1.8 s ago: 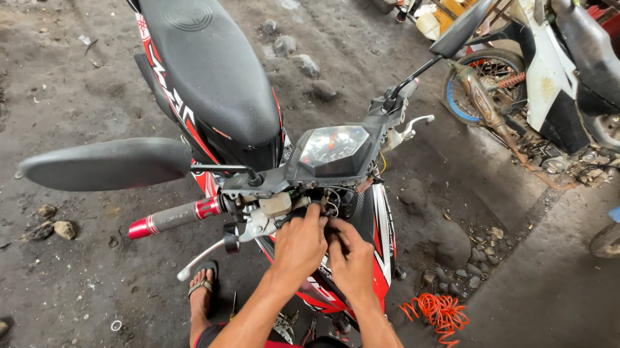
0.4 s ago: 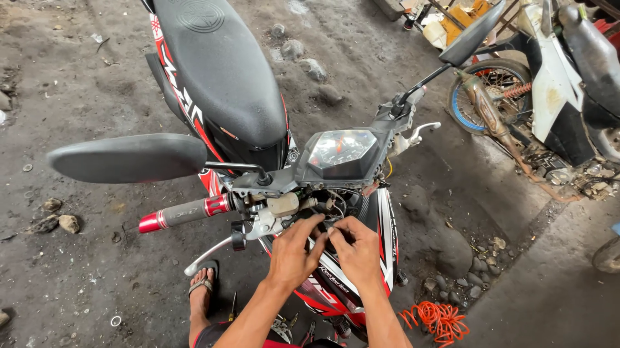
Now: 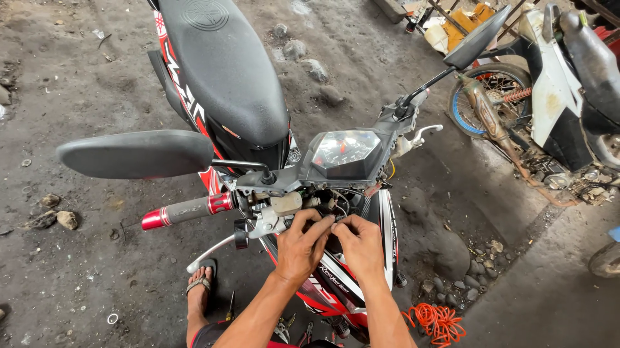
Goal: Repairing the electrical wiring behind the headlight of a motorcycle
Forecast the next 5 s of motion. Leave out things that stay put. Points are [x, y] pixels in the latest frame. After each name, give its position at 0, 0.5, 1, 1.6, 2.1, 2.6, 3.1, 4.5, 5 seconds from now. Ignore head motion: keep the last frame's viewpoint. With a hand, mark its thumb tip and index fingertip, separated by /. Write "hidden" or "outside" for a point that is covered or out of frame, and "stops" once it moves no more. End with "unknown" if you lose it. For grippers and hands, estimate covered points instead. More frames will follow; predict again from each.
roll of black electrical tape: [240, 234] [240, 234] [240, 234] [240, 234] [245, 245] [179, 289] [230, 315] hidden [181, 311]
left hand: [328, 226]/[332, 219] [329, 219]/[331, 220] [334, 220]/[333, 218] [327, 233]/[327, 211] [235, 239]/[236, 229] [162, 290]/[168, 287] [163, 320]/[174, 315] unknown
right hand: [335, 225]/[331, 230] [343, 226]/[335, 219] [344, 223]/[339, 217] [340, 235]/[336, 223] [243, 255]/[242, 240] [182, 306]/[172, 290] [222, 331]/[241, 319] unknown

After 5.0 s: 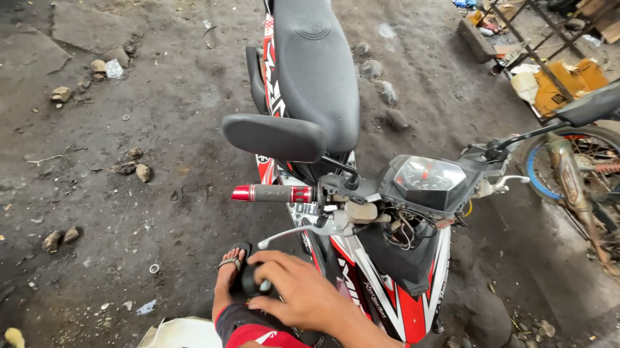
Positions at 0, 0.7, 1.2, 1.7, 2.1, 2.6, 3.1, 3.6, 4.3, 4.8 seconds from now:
roll of black electrical tape: [252, 280] [316, 230] stops
strip of black tape: hidden hidden [386, 280] [396, 276] [390, 252] [393, 257] [398, 245] [402, 251] [412, 254] [421, 254]
black-sleeved wire bundle: [396, 231] [396, 231] [396, 231] [396, 231] [383, 238] [388, 235] [379, 230] [389, 233] [399, 238] [394, 237]
right hand: [253, 304]/[263, 286] [325, 251]/[316, 234] [386, 282]/[392, 281] [396, 286]/[399, 284] [385, 254]/[386, 255] [388, 264]/[404, 270] [399, 261]/[413, 268] [398, 259]/[414, 268] [405, 258]/[414, 267] [410, 252]/[421, 261]

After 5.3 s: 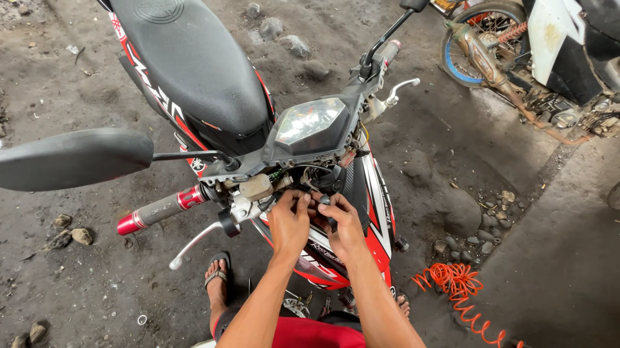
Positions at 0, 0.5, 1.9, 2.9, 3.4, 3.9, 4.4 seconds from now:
strip of black tape: [325, 202] [325, 203] [310, 232] [307, 202] [307, 198] stops
left hand: [307, 196]/[310, 198] [301, 205]/[304, 198] [303, 232]/[305, 230] [296, 194]/[298, 198] [290, 184]/[300, 188] [294, 186]/[293, 195] [301, 192]/[296, 195]
right hand: [315, 207]/[330, 209] [316, 207]/[330, 210] [305, 240]/[320, 233] [309, 204]/[318, 203] [308, 199]/[319, 199] [304, 200]/[318, 199] [302, 198]/[315, 198]

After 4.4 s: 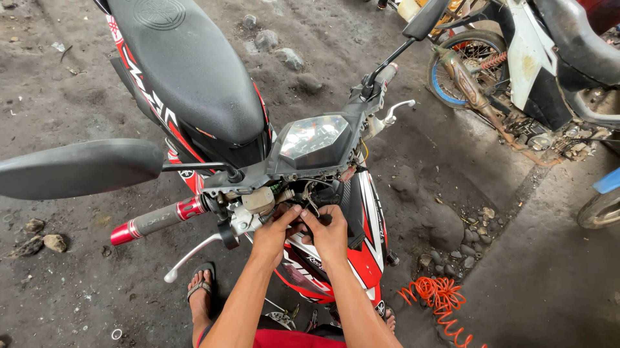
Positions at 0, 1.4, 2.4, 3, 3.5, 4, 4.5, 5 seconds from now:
strip of black tape: [304, 211] [316, 213] [313, 205] [314, 226] [313, 212] [309, 219] stops
left hand: [304, 206]/[297, 208] [315, 216]/[302, 202] [312, 211]/[310, 212] [300, 211]/[293, 214] [301, 209]/[296, 213] [295, 207]/[295, 213] [299, 205]/[298, 216] [294, 206]/[299, 225]
right hand: [303, 211]/[316, 212] [321, 210]/[317, 216] [314, 205]/[312, 212] [324, 227]/[318, 226] [320, 212]/[314, 211] [312, 218]/[310, 214] [313, 224]/[312, 216] [312, 219]/[313, 208]

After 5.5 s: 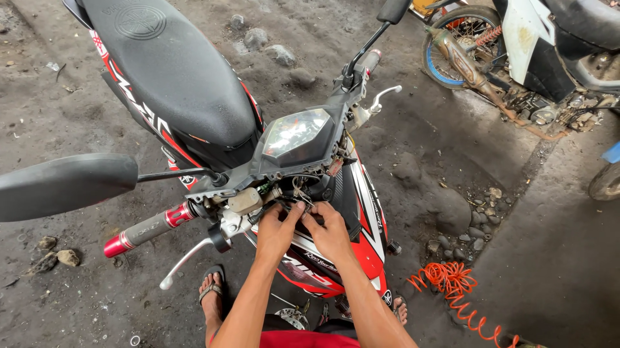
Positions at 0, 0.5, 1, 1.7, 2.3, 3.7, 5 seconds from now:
strip of black tape: [306, 212] [306, 216] [305, 225] [298, 210] [298, 208] [305, 220] [292, 208]
left hand: [303, 201]/[297, 216] [299, 200]/[297, 210] [298, 206]/[295, 212] [296, 202]/[292, 210] [292, 203]/[294, 205] [295, 207]/[293, 207] [288, 211]/[292, 217]
right hand: [305, 213]/[308, 215] [312, 214]/[313, 229] [320, 224]/[317, 221] [308, 219]/[306, 217] [314, 213]/[304, 206] [308, 222]/[304, 230] [303, 219]/[297, 214]

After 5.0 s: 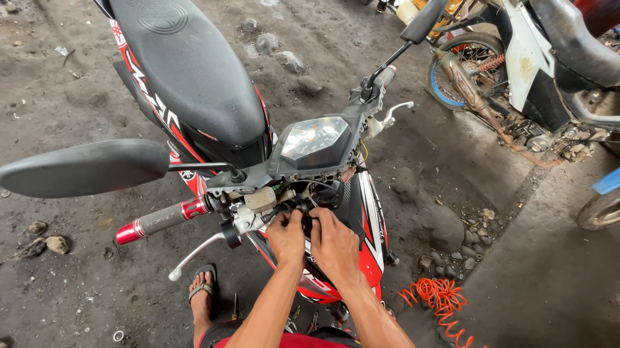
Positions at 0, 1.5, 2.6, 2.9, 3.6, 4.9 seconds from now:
strip of black tape: [306, 210] [300, 208] [312, 220] [315, 223] [310, 209] [302, 217]
left hand: [298, 214]/[301, 220] [301, 216]/[298, 210] [309, 209]/[305, 214] [308, 206]/[305, 213] [314, 215]/[308, 210] [304, 221]/[304, 222]
right hand: [316, 222]/[310, 216] [311, 225]/[303, 209] [312, 222]/[310, 234] [320, 232]/[322, 245] [312, 198]/[314, 224] [311, 213]/[303, 210]

